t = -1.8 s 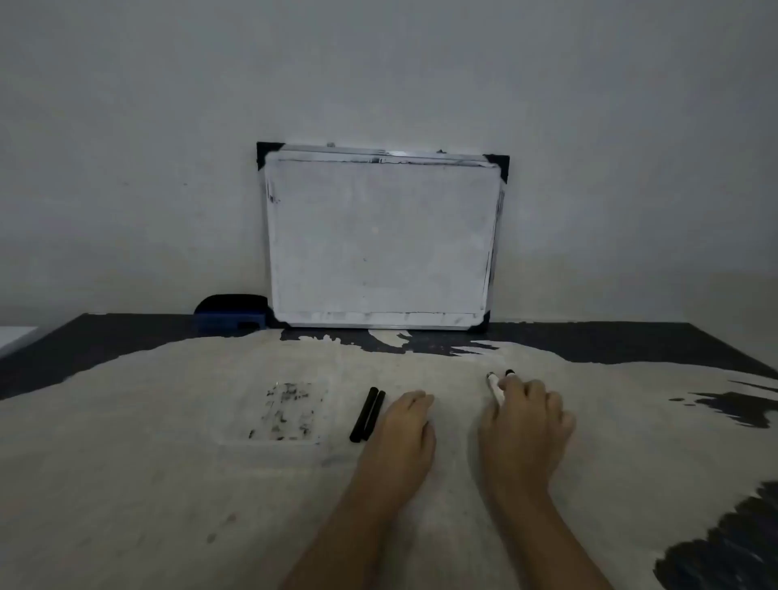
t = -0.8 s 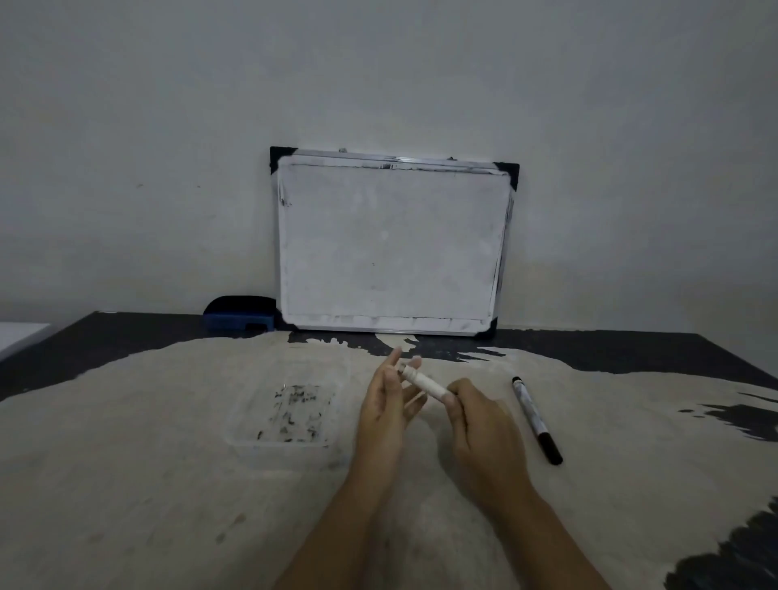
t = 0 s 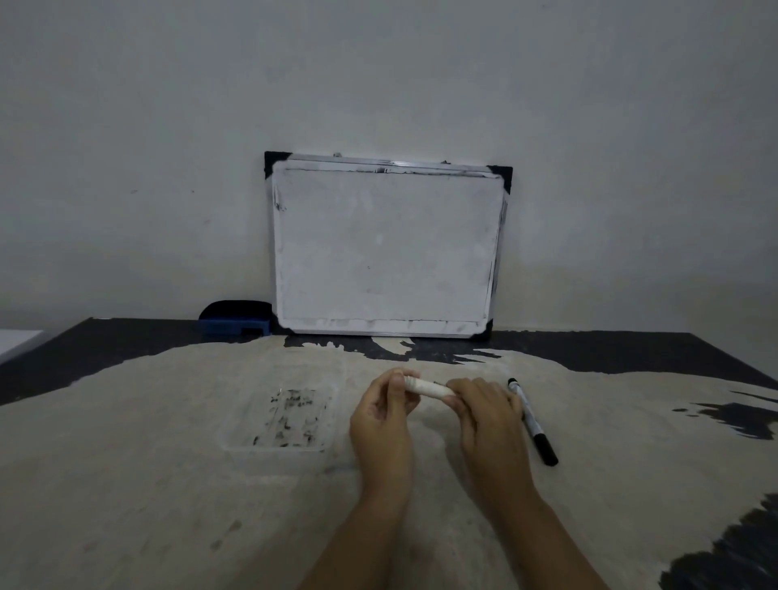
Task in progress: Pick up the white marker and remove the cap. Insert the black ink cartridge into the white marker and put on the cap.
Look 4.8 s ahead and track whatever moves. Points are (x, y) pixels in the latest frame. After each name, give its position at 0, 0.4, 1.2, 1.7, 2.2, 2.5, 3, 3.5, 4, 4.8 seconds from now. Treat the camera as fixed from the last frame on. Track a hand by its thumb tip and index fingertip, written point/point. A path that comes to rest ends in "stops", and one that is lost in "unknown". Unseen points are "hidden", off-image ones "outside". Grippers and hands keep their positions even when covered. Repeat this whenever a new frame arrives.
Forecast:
white marker with worn label: (453, 394) (489, 402) (497, 389) (471, 376) (472, 384) (501, 374) (479, 385) (482, 386) (477, 395) (495, 376)
small white end cap: (402, 382) (412, 388) (440, 435) (456, 468) stops
left hand: (395, 375)/(412, 373) (415, 380)/(414, 374) (460, 425)/(452, 386) (447, 404)/(446, 397) (448, 413)/(450, 406) (432, 391)/(441, 385) (397, 385)/(418, 376) (408, 387)/(428, 381) (411, 387)/(432, 385) (417, 388)/(435, 388)
right hand: (450, 391)/(443, 389) (480, 412)/(471, 404) (491, 399)/(476, 392) (490, 398)/(471, 350) (450, 403)/(437, 396) (480, 385)/(466, 379) (445, 411)/(441, 407) (457, 425)/(450, 407) (460, 432)/(448, 414) (474, 386)/(454, 387)

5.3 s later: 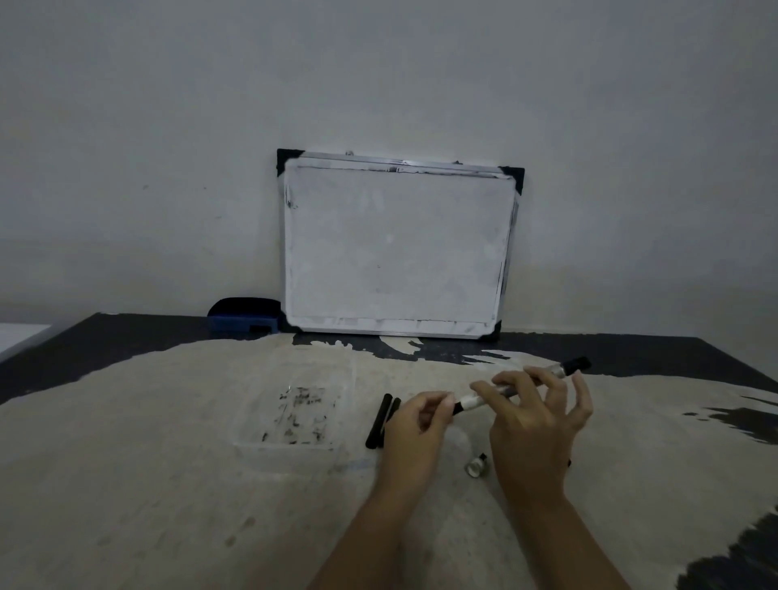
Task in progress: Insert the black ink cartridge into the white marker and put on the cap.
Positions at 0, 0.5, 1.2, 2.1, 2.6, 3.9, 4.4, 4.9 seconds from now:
white marker with worn label: (518, 387) (544, 390) (505, 383) (481, 384) (422, 361) (349, 343) (391, 348) (400, 357)
black ink cartridge: (379, 420) (379, 420) (379, 420) (379, 420) (379, 420) hidden (518, 340) (483, 326)
black ink cartridge: (393, 410) (393, 410) (393, 410) (393, 410) (393, 410) (396, 454) (485, 462) (485, 462)
black ink cartridge: (456, 409) (459, 394) (322, 355) (321, 402) stops
left hand: (451, 396)/(460, 392) (442, 392)/(450, 389) (314, 356)/(310, 352) (468, 372)/(461, 358) (411, 336)/(410, 328) (337, 319)/(333, 314) (429, 339)/(419, 324) (443, 349)/(437, 332)
right hand: (508, 385)/(485, 380) (530, 401)/(511, 371) (501, 386)/(506, 359) (469, 389)/(476, 374) (448, 389)/(477, 358) (401, 413)/(380, 400) (554, 322)/(536, 317) (528, 309)/(515, 310)

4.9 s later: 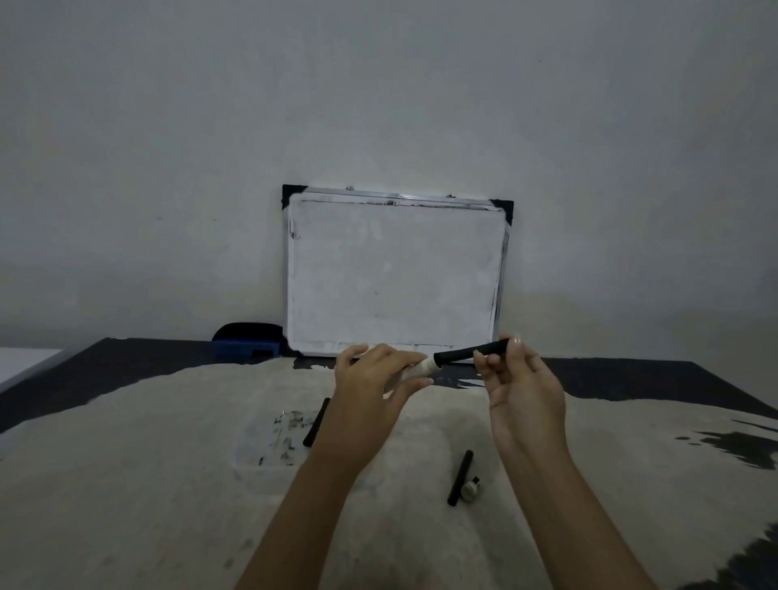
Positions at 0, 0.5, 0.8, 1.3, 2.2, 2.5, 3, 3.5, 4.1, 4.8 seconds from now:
white marker with worn label: (393, 381) (393, 383) (399, 384) (395, 380) (428, 405) (422, 399) (404, 383) (404, 387) (401, 389) (409, 378)
small white end cap: (470, 490) (470, 490) (470, 490) (470, 490) (468, 492) (476, 469) (477, 358) (469, 372) (463, 374) (388, 308)
black ink cartridge: (472, 352) (471, 356) (451, 363) hidden hidden hidden hidden hidden hidden hidden
left hand: (433, 373)/(429, 357) (433, 377)/(429, 361) (439, 378)/(437, 361) (433, 375)/(428, 358) (461, 401)/(462, 380) (455, 394)/(454, 371) (448, 375)/(449, 353) (451, 384)/(456, 359) (448, 383)/(454, 358) (403, 331)/(412, 331)
right hand: (513, 335)/(500, 336) (515, 336)/(500, 335) (485, 340)/(479, 343) (462, 356)/(437, 348) (454, 486)/(475, 479) (472, 474)/(479, 457) (487, 356)/(475, 350) (468, 366)/(465, 361) (460, 367)/(459, 364) (416, 395)/(409, 389)

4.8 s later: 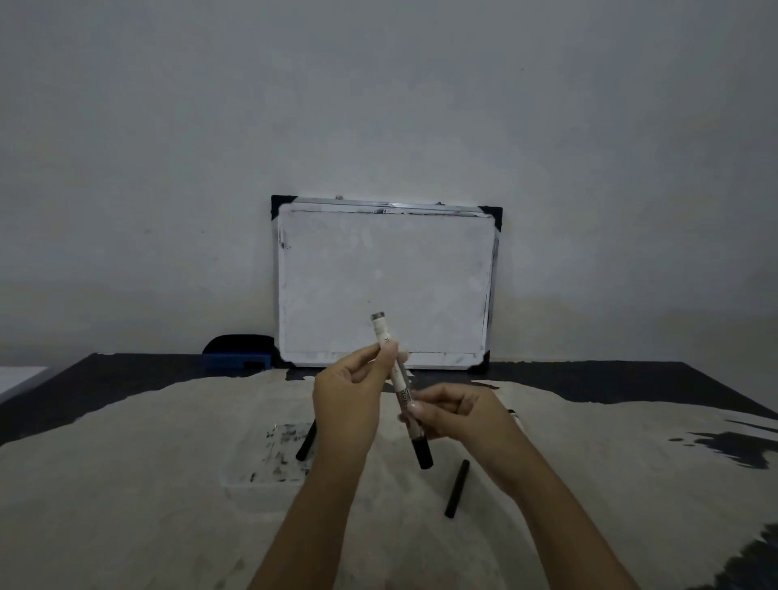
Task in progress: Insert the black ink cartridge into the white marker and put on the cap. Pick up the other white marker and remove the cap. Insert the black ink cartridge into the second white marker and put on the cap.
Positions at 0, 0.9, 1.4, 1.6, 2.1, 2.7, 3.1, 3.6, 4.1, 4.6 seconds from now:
white marker with worn label: (401, 389) (501, 440) (504, 447) stops
white marker with black ends: (515, 417) (515, 417) (525, 440) (522, 411) (427, 432) (447, 425) (488, 416) (484, 412) (478, 419) (485, 418)
small white end cap: (378, 319) (488, 406) stops
small black end cap: (509, 414) (509, 414) (508, 413) (497, 374) (382, 404) (396, 417) (408, 428) (418, 461) (415, 463) (450, 512)
black ink cartridge: hidden hidden hidden hidden hidden hidden hidden hidden (434, 463) (417, 441)
left hand: (394, 341)/(403, 341) (422, 456)/(410, 423) (423, 455)/(412, 422) (420, 448)/(409, 417) (378, 401)/(398, 383) (393, 408)/(404, 410) (402, 415)/(405, 412) (405, 430)/(413, 421) (407, 430)/(416, 423) (442, 433)/(447, 429)
right hand: (409, 405)/(402, 400) (499, 426)/(509, 425) (527, 444)/(533, 462) (518, 418)/(520, 424) (426, 423)/(422, 434) (443, 423)/(439, 424) (476, 426)/(483, 417) (481, 413)/(467, 411) (470, 442)/(457, 440) (482, 432)/(464, 421)

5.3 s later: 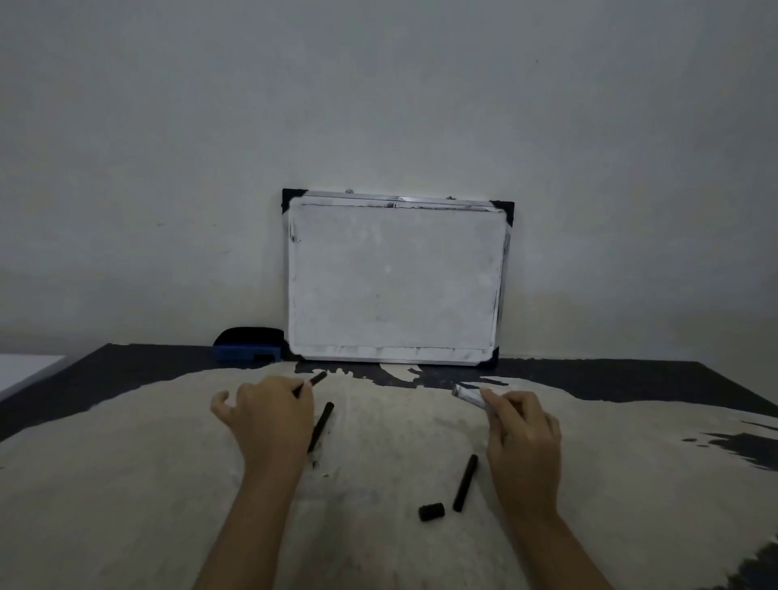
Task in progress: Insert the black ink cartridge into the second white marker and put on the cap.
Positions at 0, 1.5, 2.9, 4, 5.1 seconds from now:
white marker with black ends: (489, 403) (419, 394) (390, 372) (403, 376) (430, 440)
small black end cap: (432, 512) (432, 512) (432, 512) (432, 512) (477, 453)
black ink cartridge: (466, 483) (466, 483) (473, 349) (449, 363) hidden
black ink cartridge: (304, 386) (305, 437) stops
left hand: (297, 380)/(300, 394) (415, 375)/(421, 369) (416, 366)/(425, 339) (427, 370)/(437, 348) (455, 452)/(462, 432)
right hand: (489, 419)/(486, 394) (439, 414)/(454, 407) (487, 346)/(492, 341) (456, 361)/(444, 350) (467, 478)/(477, 461)

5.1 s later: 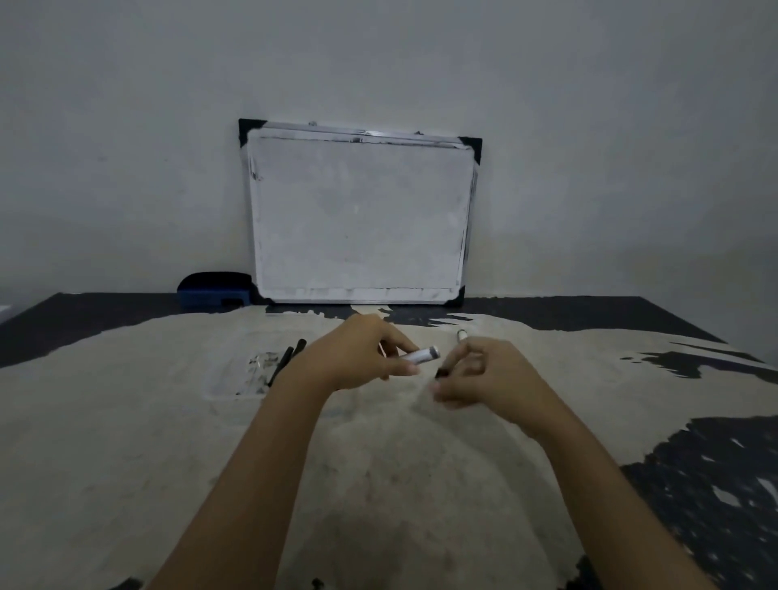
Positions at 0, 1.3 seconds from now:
white marker with black ends: (399, 360) (415, 331)
small black end cap: (442, 375) (423, 268)
left hand: (421, 369)/(428, 352) (426, 301)/(427, 295)
right hand: (432, 390)/(441, 376) (420, 352)/(419, 333)

